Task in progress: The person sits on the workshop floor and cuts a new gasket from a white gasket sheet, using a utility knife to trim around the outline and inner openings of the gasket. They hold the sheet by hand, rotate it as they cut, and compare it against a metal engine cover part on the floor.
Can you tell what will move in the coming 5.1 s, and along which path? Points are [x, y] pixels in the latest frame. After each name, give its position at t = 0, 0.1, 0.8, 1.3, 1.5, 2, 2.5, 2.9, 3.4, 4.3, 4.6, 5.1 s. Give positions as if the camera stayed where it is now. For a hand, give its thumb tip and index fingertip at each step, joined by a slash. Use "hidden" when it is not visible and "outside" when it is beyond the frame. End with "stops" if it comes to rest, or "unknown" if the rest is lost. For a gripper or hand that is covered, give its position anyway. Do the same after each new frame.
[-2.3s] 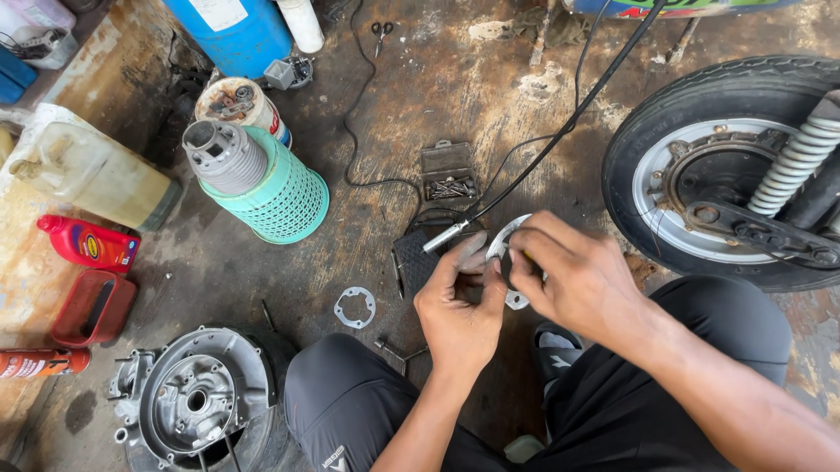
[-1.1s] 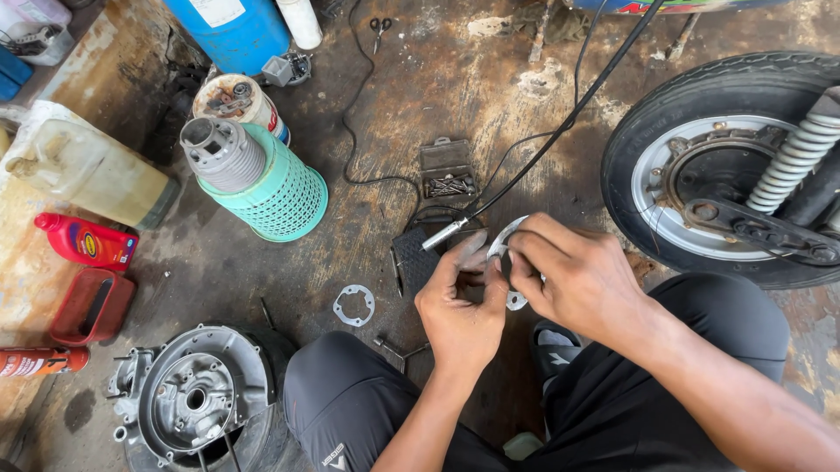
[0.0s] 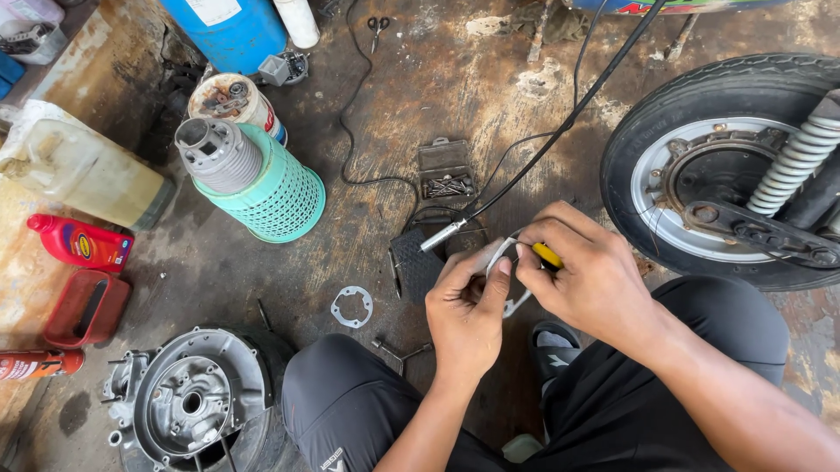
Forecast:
right hand: [524, 240]/[526, 248] [517, 245]/[520, 253] [514, 250]/[515, 256] [515, 242]/[517, 250] [510, 245]/[514, 255] [512, 249]/[517, 254] [517, 241]/[517, 250] [515, 249]/[514, 253] [510, 249]/[511, 254] [513, 245]/[516, 253] [509, 261]/[513, 256] [515, 254]/[517, 248]

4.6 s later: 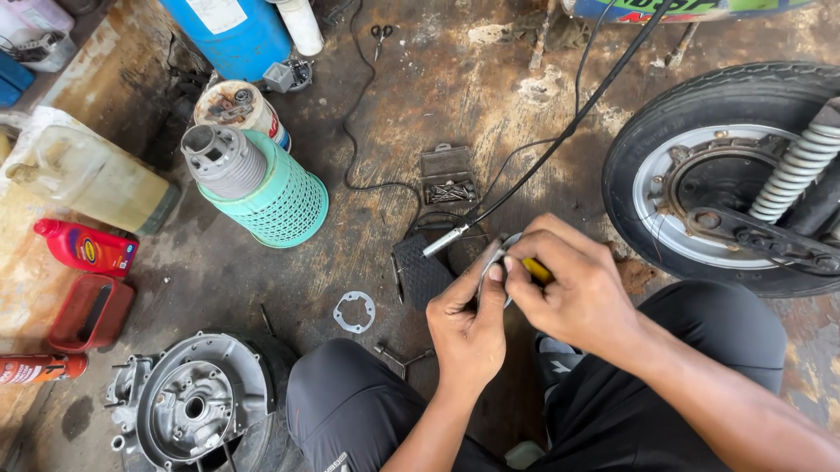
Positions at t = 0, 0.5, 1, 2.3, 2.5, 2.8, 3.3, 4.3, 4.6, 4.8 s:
white ring gasket: [496, 262] [497, 263] [496, 262] [503, 279] [501, 279] [499, 281] [498, 286] [500, 268] stops
yellow utility knife: [537, 269] [539, 263] [537, 266] [562, 245] [580, 275] [563, 259] [562, 264] [539, 266] stops
left hand: [499, 277]/[496, 249] [499, 275]/[496, 249] [500, 276]/[496, 247] [486, 269]/[493, 248] [476, 265]/[484, 250] [488, 265]/[492, 264] [491, 271]/[487, 262] [497, 261]/[494, 271] stops
right hand: [509, 267]/[513, 262] [515, 260]/[517, 255] [512, 264]/[515, 256] [541, 236]/[547, 236] [548, 244]/[548, 244] [542, 265]/[538, 256] [538, 269]/[535, 258] [516, 251]/[519, 262] stops

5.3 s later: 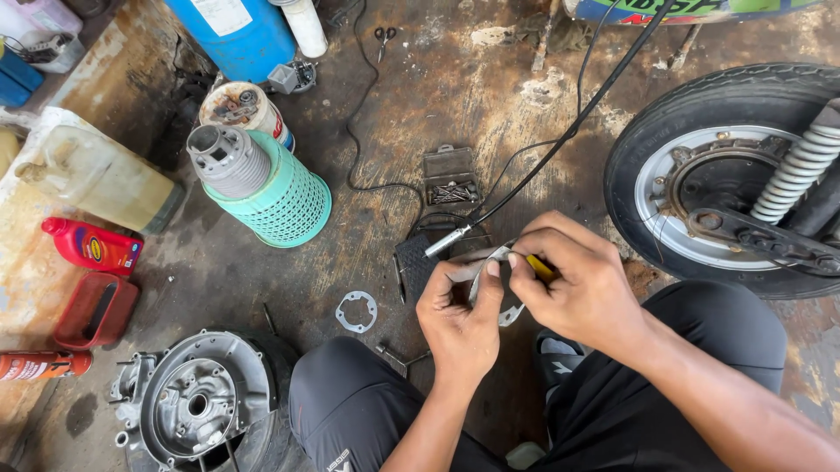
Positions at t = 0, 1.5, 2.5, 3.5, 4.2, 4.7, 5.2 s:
yellow utility knife: [539, 267] [540, 267] [544, 262] [542, 266] [540, 267] [541, 261] [553, 253]
right hand: [516, 255]/[515, 266] [517, 257]/[515, 266] [521, 248]/[523, 260] [519, 254]/[519, 264] [516, 257]/[517, 266] [516, 253]/[517, 258] [525, 241]/[530, 245]

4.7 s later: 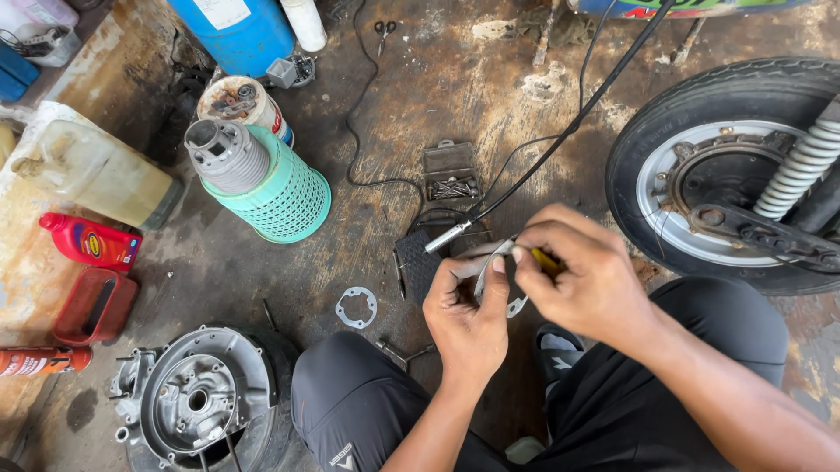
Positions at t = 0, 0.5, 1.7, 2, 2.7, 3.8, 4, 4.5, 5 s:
yellow utility knife: [543, 260] [555, 251] [568, 262] [567, 255] [545, 266] [550, 257] [545, 265] stops
left hand: [502, 263]/[499, 269] [499, 266]/[496, 272] [509, 268]/[508, 255] [498, 260]/[505, 246] [501, 265]/[508, 251] [504, 264]/[508, 252] [507, 262]/[509, 251] [504, 262]/[502, 251] [505, 265]/[504, 260]
right hand: [519, 251]/[520, 256] [527, 239]/[532, 243] [545, 258]/[540, 266] [540, 250]/[542, 255] [518, 254]/[519, 264] [527, 245]/[532, 254] [525, 252]/[526, 265] [524, 252]/[525, 267] [528, 244]/[528, 261]

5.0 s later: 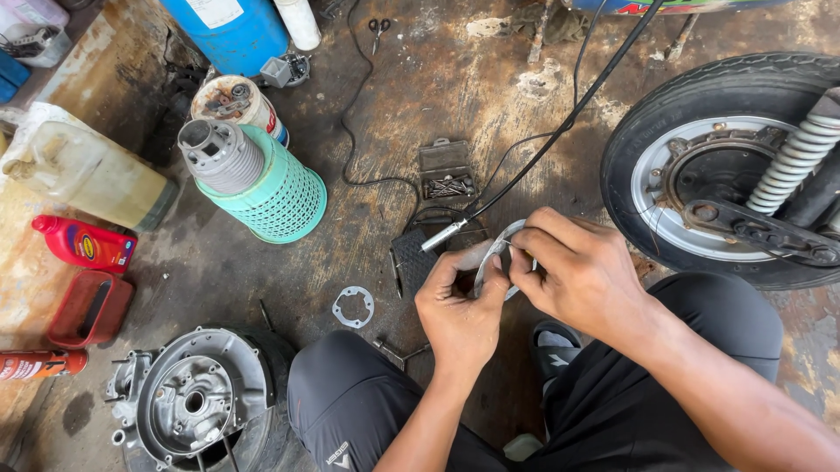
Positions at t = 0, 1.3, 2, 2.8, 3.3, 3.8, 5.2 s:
left hand: [499, 261]/[497, 255] [502, 264]/[502, 255] [502, 263]/[499, 249] [502, 265]/[502, 244] [502, 267]/[504, 247] [502, 266]/[503, 247] [499, 263]/[500, 235]

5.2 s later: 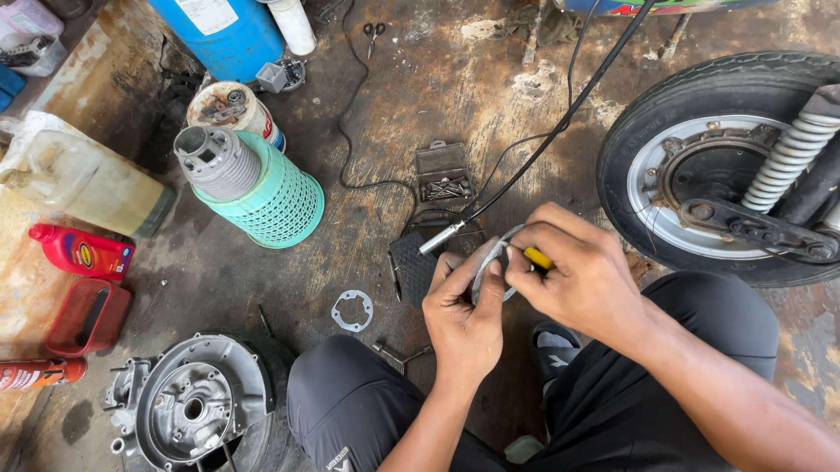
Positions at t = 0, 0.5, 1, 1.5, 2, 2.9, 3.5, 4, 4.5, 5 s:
white ring gasket: [496, 260] [498, 259] [501, 267] [498, 262] [490, 254] [487, 258] [489, 269] [483, 236] [481, 241] [485, 251]
yellow utility knife: [538, 258] [542, 256] [548, 243] [542, 255] [529, 262] [575, 276] [582, 279] [568, 258] [565, 284] [570, 303]
left hand: [495, 267]/[496, 239] [495, 268]/[496, 240] [492, 267]/[497, 252] [494, 261]/[500, 232] [495, 264]/[502, 238] [439, 240]/[451, 235] [462, 248]/[460, 239] [451, 254]/[441, 228] [426, 259]/[429, 234] [454, 278]/[413, 225]
right hand: [515, 245]/[519, 258] [520, 245]/[523, 255] [522, 230]/[530, 238] [518, 238]/[520, 249] [506, 248]/[507, 260] [529, 229]/[536, 254] [526, 269]/[526, 257] [533, 249]/[547, 272] [534, 271]/[547, 281] [535, 285]/[553, 300]

